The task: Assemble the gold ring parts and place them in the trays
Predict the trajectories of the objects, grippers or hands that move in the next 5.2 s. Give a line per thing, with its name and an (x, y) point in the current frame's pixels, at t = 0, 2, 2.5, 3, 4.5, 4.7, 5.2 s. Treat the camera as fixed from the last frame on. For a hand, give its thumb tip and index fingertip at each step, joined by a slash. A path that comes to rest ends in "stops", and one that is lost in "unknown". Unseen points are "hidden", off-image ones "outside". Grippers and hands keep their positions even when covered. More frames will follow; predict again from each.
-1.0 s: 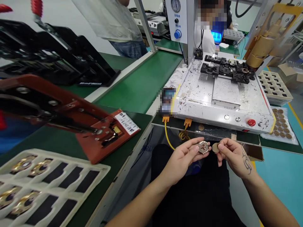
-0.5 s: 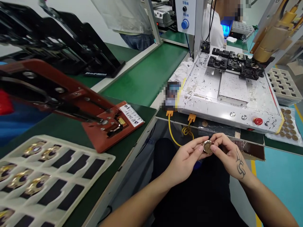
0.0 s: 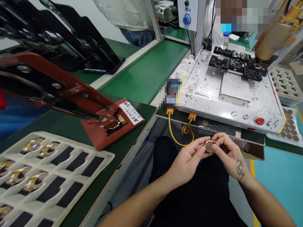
gold ring part: (209, 146) (145, 116) (121, 114) (111, 123) (112, 126) stops
gold ring part: (114, 127) (114, 127) (110, 125) (87, 142) hidden hidden hidden
gold ring part: (35, 181) (35, 181) (35, 181) (35, 181) (35, 181) (35, 181) (55, 157)
brown round disc: (209, 147) (144, 117) hidden hidden hidden hidden hidden
right hand: (213, 144)/(214, 150) (145, 125)/(139, 112) (125, 122)/(123, 115) (117, 125)/(115, 120) (99, 154)/(75, 161) (111, 166)/(87, 174) (159, 140)/(151, 137)

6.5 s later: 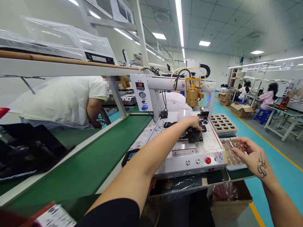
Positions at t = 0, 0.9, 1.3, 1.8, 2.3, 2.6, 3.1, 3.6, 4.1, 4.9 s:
gold ring part: (201, 128) (172, 134) (188, 182) (183, 213) (157, 211) (156, 212) (161, 200) (150, 211) (145, 219) (143, 226)
gold ring part: (235, 145) (198, 127) (193, 125) stops
brown round disc: hidden hidden hidden hidden hidden hidden hidden (176, 199) (176, 211) (157, 225)
clear plastic strip of discs: (182, 184) (182, 184) (177, 187) (171, 191) (170, 186) (177, 188) (170, 189) stops
left hand: (203, 130)/(199, 127) (175, 141)/(175, 134) (188, 192)/(191, 181) (186, 226)/(189, 212) (165, 218)/(167, 209) (163, 221)/(165, 212) (170, 206)/(170, 194) (156, 211)/(164, 202) (152, 219)/(163, 206) (151, 226)/(164, 207)
right hand: (231, 147)/(233, 141) (197, 129)/(197, 129) (206, 130)/(206, 130) (193, 185)/(188, 184) (172, 198)/(168, 198) (173, 216)/(168, 220) (191, 191)/(190, 193) (174, 197)/(179, 197) (177, 205)/(182, 213) (161, 218)/outside

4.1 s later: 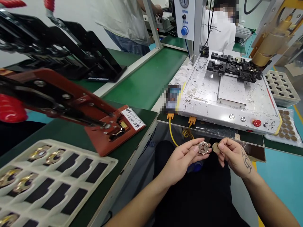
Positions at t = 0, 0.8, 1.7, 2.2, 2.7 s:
gold ring part: (203, 148) (202, 151) (199, 147) (197, 151) (182, 151)
brown round disc: (216, 148) (203, 151) (200, 146) (198, 148) (188, 144)
left hand: (200, 146)/(205, 139) (202, 151)/(207, 141) (199, 150)/(199, 145) (198, 151)/(199, 153) (161, 151)/(155, 133)
right hand: (219, 145)/(220, 151) (207, 149)/(209, 155) (202, 145)/(204, 145) (199, 150)/(200, 147) (191, 152)/(183, 140)

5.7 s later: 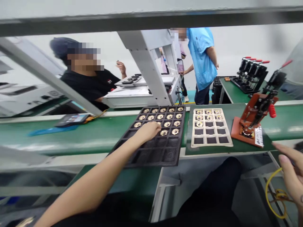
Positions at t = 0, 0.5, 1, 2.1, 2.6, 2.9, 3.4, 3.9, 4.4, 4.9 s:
gold ring part: (199, 124) (199, 122) (302, 173) hidden hidden hidden hidden hidden hidden hidden
right hand: (279, 157)/(276, 145) (298, 205)/(291, 196) outside unknown

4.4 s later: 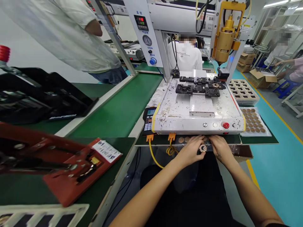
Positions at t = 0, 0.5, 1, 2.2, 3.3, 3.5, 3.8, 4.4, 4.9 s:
gold ring part: (203, 148) (204, 154) (204, 147) (192, 154) (191, 161) (192, 161) (192, 160) (183, 161) (167, 166)
brown round disc: hidden hidden hidden (204, 150) (191, 161) (192, 161) (192, 159) (183, 161) (166, 166)
left hand: (202, 154)/(204, 149) (203, 159)/(208, 150) (204, 151)/(206, 146) (191, 154)/(193, 147) (188, 162)/(193, 152) (190, 163)/(195, 152) (191, 166)/(194, 154) (183, 165)/(184, 163) (165, 171)/(167, 168)
right hand: (213, 143)/(207, 140) (212, 147)/(207, 145) (214, 155)/(212, 155) (203, 148)/(206, 149) (195, 159)/(198, 164) (195, 158)/(198, 164) (194, 161)/(195, 159) (184, 162)/(185, 160) (171, 173)/(162, 165)

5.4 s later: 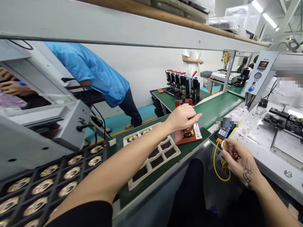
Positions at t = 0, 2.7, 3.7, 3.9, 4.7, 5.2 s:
gold ring part: (188, 134) (58, 191) hidden hidden hidden hidden
gold ring part: (224, 145) (187, 134) (187, 134) (187, 134) hidden hidden
gold ring part: (161, 133) (161, 133) (212, 147) (235, 153) outside outside
left hand: (202, 112)/(189, 120) (64, 191)/(68, 190) (206, 145)/(212, 147) (235, 155)/(243, 157) outside outside
right hand: (224, 151)/(223, 142) (208, 149)/(204, 146) (221, 159)/(221, 142) (234, 161)/(235, 149) outside outside

